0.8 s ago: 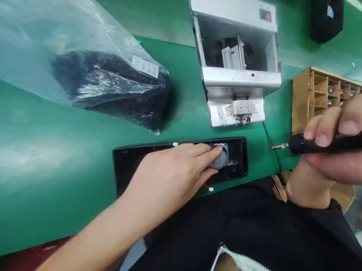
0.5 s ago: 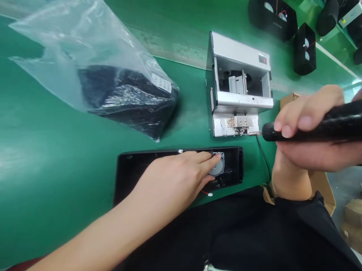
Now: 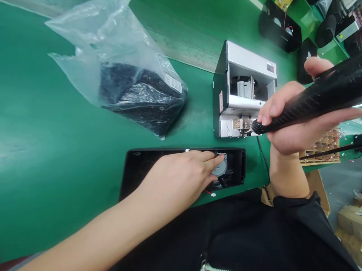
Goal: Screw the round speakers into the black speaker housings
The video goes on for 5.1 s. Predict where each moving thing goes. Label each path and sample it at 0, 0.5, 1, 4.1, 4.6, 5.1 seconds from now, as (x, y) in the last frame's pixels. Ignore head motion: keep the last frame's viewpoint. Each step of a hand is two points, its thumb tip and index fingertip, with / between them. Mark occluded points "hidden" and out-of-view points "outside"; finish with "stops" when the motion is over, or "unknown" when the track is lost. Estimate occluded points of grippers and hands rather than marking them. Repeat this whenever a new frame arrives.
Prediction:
black electric screwdriver: (320, 98) (325, 146) (296, 166) (321, 110) (329, 153) hidden
left hand: (212, 170)/(222, 158) (211, 172)/(221, 158) (211, 173)/(221, 161) (214, 170)/(221, 157) (231, 180)/(237, 176) (231, 184)/(232, 177)

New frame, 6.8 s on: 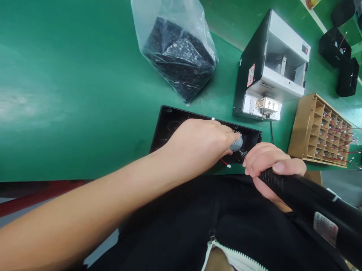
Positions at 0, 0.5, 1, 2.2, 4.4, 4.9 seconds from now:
black electric screwdriver: (314, 205) outside (348, 94) (269, 94) outside outside
left hand: (223, 147)/(229, 145) (223, 159)/(221, 154) (204, 156)/(199, 152) (205, 151)/(204, 149) (205, 160)/(192, 145) (190, 147)/(200, 135)
right hand: (263, 185)/(271, 185) outside outside/(340, 46) (315, 123)/(261, 52) outside/(332, 68) outside

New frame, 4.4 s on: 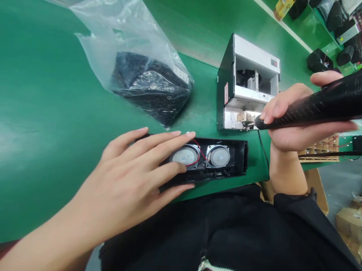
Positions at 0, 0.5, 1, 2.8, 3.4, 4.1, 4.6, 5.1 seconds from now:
black electric screwdriver: (322, 105) (324, 108) (244, 207) hidden (298, 186) (313, 99) (309, 98) (303, 133)
left hand: (192, 185)/(179, 168) (176, 173)/(184, 159) (192, 178)/(190, 140) (198, 177)/(194, 146) (191, 175)/(196, 153) (199, 173)/(211, 159) (199, 163)/(210, 158) (199, 163)/(211, 159)
right hand: (352, 133)/(296, 83) outside/(334, 60) (228, 260)/(254, 158) unknown

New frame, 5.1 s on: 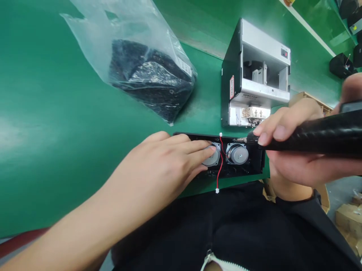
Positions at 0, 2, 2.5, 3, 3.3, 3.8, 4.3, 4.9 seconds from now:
black electric screwdriver: (325, 135) hidden hidden (293, 120) (348, 152) outside (356, 94) (331, 203)
left hand: (203, 159)/(215, 156) (205, 155)/(213, 154) (205, 156)/(214, 153) (205, 156)/(211, 153) (202, 156)/(209, 154) (202, 156)/(213, 148) (206, 156)/(215, 148) (206, 156)/(213, 154)

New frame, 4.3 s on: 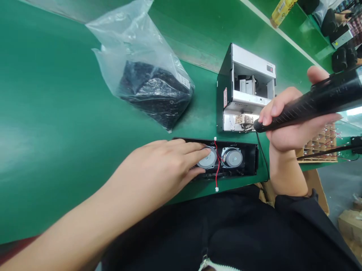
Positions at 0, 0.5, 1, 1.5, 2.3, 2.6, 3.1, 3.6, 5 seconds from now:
black electric screwdriver: (317, 101) (299, 187) (265, 177) (253, 194) (252, 227) (323, 120) (309, 111) (304, 104) (243, 136)
black speaker housing with two round speakers: (213, 158) (213, 158) (213, 158) (213, 158) (213, 158) (212, 162) (229, 163) stops
left hand: (202, 161)/(211, 154) (202, 161)/(208, 159) (203, 162)/(205, 166) (201, 163)/(203, 168) (205, 165)/(208, 162) (195, 179)/(174, 129) (215, 180)/(201, 138) (215, 183)/(202, 137) (221, 182)/(210, 136)
right hand: (329, 109)/(303, 72) (354, 223)/(305, 152) (300, 201)/(259, 152) (260, 231)/(245, 171) (225, 229)/(234, 161) outside/(361, 86) outside/(316, 77) (357, 121)/(307, 67) (265, 167)/(227, 109)

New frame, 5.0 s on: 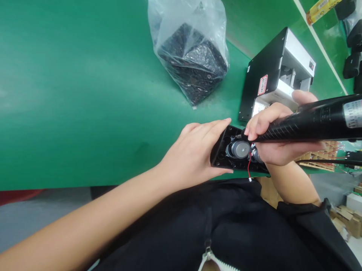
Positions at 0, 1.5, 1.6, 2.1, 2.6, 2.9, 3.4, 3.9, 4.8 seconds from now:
black electric screwdriver: (311, 124) (311, 123) (344, 118) outside outside (340, 188) (308, 169) (304, 179) (302, 170)
left hand: (232, 169)/(230, 121) (229, 167)/(228, 120) (227, 166)/(227, 120) (225, 164)/(223, 119) (226, 167)/(226, 120) (229, 167)/(231, 120) (235, 169)/(233, 119) (234, 170)/(233, 117) (233, 173)/(229, 117)
right hand: (335, 157)/(296, 95) (314, 158)/(267, 99) outside/(317, 88) outside/(361, 85) unknown

